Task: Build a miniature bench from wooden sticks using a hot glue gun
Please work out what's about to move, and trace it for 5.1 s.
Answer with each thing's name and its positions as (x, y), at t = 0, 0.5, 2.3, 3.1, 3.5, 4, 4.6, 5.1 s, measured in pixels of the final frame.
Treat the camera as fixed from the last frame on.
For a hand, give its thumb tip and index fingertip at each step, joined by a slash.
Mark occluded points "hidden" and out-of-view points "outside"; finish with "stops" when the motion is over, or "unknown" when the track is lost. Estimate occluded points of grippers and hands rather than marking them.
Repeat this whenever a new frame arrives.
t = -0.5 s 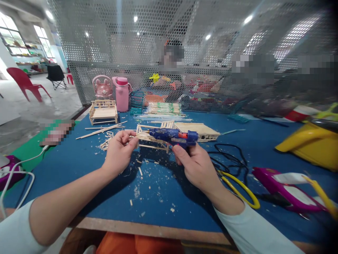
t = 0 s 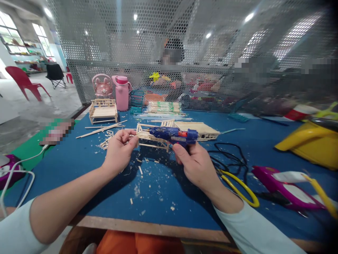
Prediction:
blue hot glue gun: (173, 135) (175, 137) (189, 132) (225, 126) (240, 123) (235, 125) (222, 123) (193, 106)
miniature wooden stick bench: (153, 138) (151, 137) (154, 138) (160, 143) stops
left hand: (138, 137)/(125, 142) (138, 137)/(125, 142) (139, 141)/(125, 144) (143, 112)/(144, 113) (157, 120)/(157, 117) (164, 122)/(163, 120) (147, 107)/(148, 107) (127, 117)/(116, 119)
right hand: (173, 143)/(176, 153) (175, 143)/(172, 150) (189, 139)/(182, 143) unknown

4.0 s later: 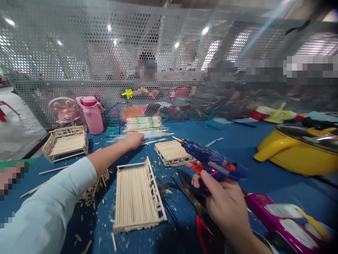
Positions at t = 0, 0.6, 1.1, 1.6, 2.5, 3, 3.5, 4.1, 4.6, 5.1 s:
blue hot glue gun: (213, 162) (199, 159) (156, 164) (134, 178) (145, 172) (146, 175) (147, 176) (142, 179) (150, 188) (145, 189)
translucent glue stick: hidden hidden (54, 166) outside outside outside outside outside outside outside
left hand: (142, 142)/(141, 140) (118, 132)/(120, 132) (73, 177)/(54, 184) (83, 246)/outside unknown
right hand: (199, 167)/(197, 187) (191, 168)/(190, 179) (147, 180)/(149, 154) (135, 191)/(137, 158) (151, 185)/(151, 154) (155, 189)/(157, 157) (153, 192)/(158, 161) (150, 195)/(153, 167) (156, 204)/(174, 181) (150, 202)/(172, 191)

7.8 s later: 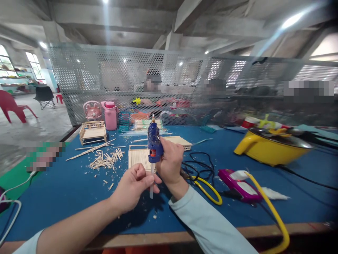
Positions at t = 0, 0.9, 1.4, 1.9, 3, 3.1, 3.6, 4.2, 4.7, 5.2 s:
blue hot glue gun: (154, 141) (175, 131) (174, 144) (161, 143) (154, 149) (155, 149) (155, 148) (172, 145) (177, 137) (174, 142)
miniature wooden stick bench: (140, 157) (144, 159) (140, 154) (136, 154) (134, 154) (134, 154) (135, 155) (136, 153) (137, 152) (135, 149)
translucent glue stick: (152, 181) (211, 144) (213, 148) (197, 138) (194, 153) (194, 153) (194, 153) (207, 148) (193, 138) (192, 141)
left hand: (159, 174)/(139, 178) (131, 176)/(126, 173) (125, 155)/(112, 160) (121, 155)/(110, 162) (121, 154)/(110, 162) (121, 154)/(110, 162) (121, 155)/(110, 162) (121, 154)/(110, 162) (122, 156)/(110, 164) (127, 162)/(116, 167)
right hand: (160, 150)/(156, 139) (169, 141)/(164, 139) (166, 155)/(165, 157) (155, 152)/(155, 146) (153, 156)/(156, 151) (152, 155)/(156, 152) (152, 155)/(155, 150) (164, 152)/(170, 149) (175, 139)/(180, 136) (137, 157)/(133, 159)

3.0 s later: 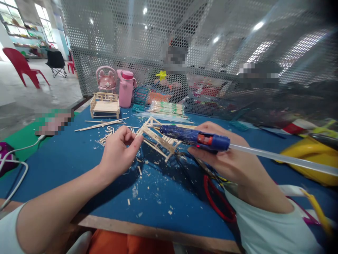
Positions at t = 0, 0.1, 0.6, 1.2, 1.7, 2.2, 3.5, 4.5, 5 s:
blue hot glue gun: (195, 138) (195, 138) (196, 137) (226, 138) (209, 127) (205, 133) stops
miniature wooden stick bench: (160, 140) (159, 140) (160, 141) (161, 138) (162, 137) (163, 134) (159, 140) stops
translucent glue stick: (284, 159) (283, 159) (284, 160) (309, 155) (234, 132) (229, 135) stops
short wooden stick piece: hidden hidden hidden hidden hidden hidden hidden (161, 170) (153, 169)
left hand: (140, 136)/(126, 143) (140, 136)/(126, 143) (141, 137)/(126, 143) (140, 137)/(126, 144) (141, 139)/(126, 146) (147, 147)/(134, 151) (129, 161)/(123, 174) (162, 156)/(154, 178) (154, 164)/(150, 175)
right hand: (187, 146)/(192, 141) (187, 146)/(192, 142) (185, 146)/(190, 140) (205, 145)/(213, 141) (205, 129)/(212, 126) (169, 145)/(162, 147) (178, 148)/(182, 134) (161, 169)/(162, 171) (157, 170)/(154, 170)

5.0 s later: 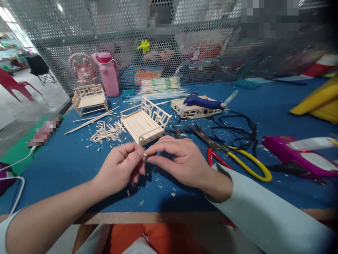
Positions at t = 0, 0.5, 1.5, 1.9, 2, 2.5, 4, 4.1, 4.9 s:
miniature wooden stick bench: (145, 123) (145, 123) (145, 121) (140, 119) (139, 118) (141, 118) (144, 125) stops
short wooden stick piece: (145, 156) (144, 148) (142, 136) (127, 124) (125, 124) hidden (139, 132) (138, 132) hidden
left hand: (145, 151)/(143, 163) (151, 151)/(149, 159) (141, 140)/(140, 142) (132, 130)/(131, 126) (131, 128)/(132, 127) (137, 135)/(136, 129) (142, 144)/(140, 137) (142, 144)/(139, 135) (137, 147)/(131, 129)
right hand: (148, 156)/(144, 158) (151, 152)/(147, 155) (152, 134)/(151, 136) (156, 132)/(155, 134) (155, 132)/(154, 134) (154, 132)/(152, 135) (147, 131)/(144, 135) (147, 132)/(143, 135) (162, 138)/(160, 135)

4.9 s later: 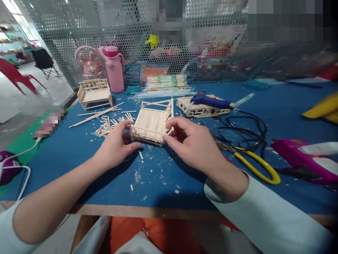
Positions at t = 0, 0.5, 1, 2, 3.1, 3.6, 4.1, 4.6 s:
miniature wooden stick bench: (153, 122) (162, 126) (159, 124) (160, 120) stops
left hand: (141, 143)/(136, 125) (144, 141)/(142, 138) (145, 143)/(144, 139) (149, 139)/(151, 138) stops
right hand: (168, 135)/(167, 131) (170, 137)/(171, 120) (176, 126)/(173, 119) (155, 136)/(150, 133) (154, 135)/(149, 136) (154, 135)/(149, 134) (151, 134)/(147, 133) (152, 134)/(147, 135)

